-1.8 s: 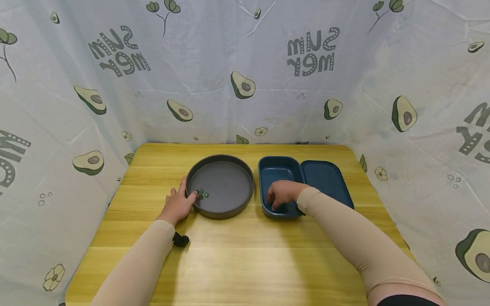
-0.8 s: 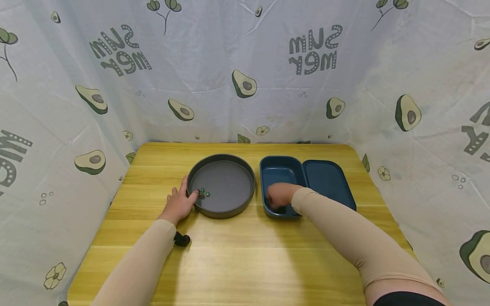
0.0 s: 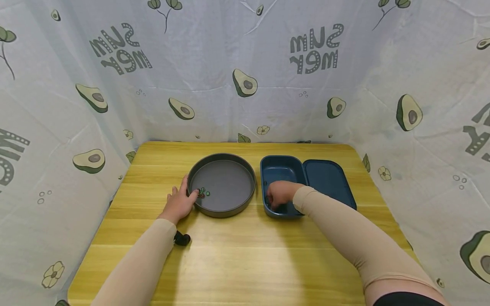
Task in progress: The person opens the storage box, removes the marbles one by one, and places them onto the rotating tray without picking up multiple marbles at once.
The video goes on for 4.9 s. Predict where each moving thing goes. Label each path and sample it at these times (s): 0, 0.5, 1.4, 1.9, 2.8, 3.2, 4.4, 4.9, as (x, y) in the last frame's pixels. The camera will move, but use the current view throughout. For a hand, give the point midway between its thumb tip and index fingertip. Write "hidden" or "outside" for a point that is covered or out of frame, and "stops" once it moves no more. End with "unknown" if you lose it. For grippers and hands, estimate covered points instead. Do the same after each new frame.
green glass marble: hidden hidden hidden (271, 191) (248, 179) (239, 180) (213, 200) (213, 200)
right hand: (282, 208) (279, 206) (278, 203) (280, 194) (257, 180) (247, 181) (236, 183) (269, 180)

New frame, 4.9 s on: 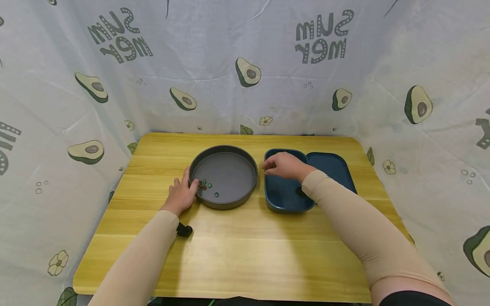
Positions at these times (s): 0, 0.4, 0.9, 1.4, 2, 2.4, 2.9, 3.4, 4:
dark red glass marble: hidden hidden hidden hidden hidden hidden (284, 192) (279, 185) (275, 176)
right hand: (273, 173) (300, 194) (308, 207) (306, 209) (302, 206) (297, 201) (293, 193) (289, 186) (283, 178)

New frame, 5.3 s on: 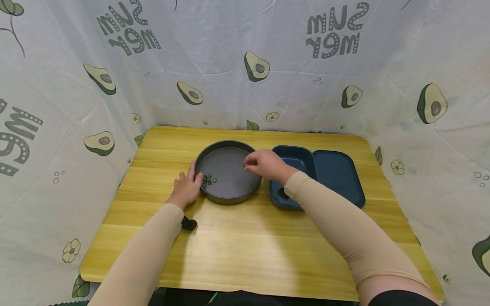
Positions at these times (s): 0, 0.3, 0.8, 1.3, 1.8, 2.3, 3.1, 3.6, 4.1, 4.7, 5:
dark red glass marble: (245, 167) (240, 168) (234, 170) (229, 174) (221, 187) (221, 187) hidden hidden hidden hidden hidden
right hand: (253, 169) (249, 169) (242, 172) (237, 175) (238, 171) (275, 175) (289, 201) (291, 199) (290, 200) (289, 196) (288, 190)

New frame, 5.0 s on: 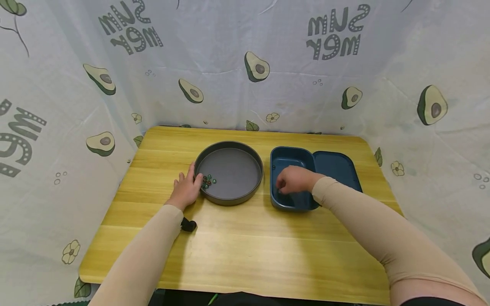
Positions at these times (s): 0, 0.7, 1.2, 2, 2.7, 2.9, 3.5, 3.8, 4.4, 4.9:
green glass marble: (279, 190) (260, 171) (238, 169) (228, 173) hidden hidden hidden hidden hidden hidden
right hand: (288, 191) (270, 173) (248, 172) (235, 174) (244, 166) (256, 160) (289, 159) (286, 166) (284, 169) (283, 170)

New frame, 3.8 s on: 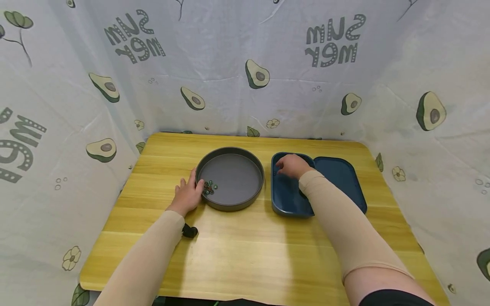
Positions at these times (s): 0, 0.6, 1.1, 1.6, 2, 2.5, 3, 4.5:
dark glass marble: hidden hidden hidden hidden hidden hidden (278, 165) (232, 167)
right hand: (286, 171) (284, 175) (283, 175) (283, 175) (283, 175) (284, 174) (286, 164) (239, 166)

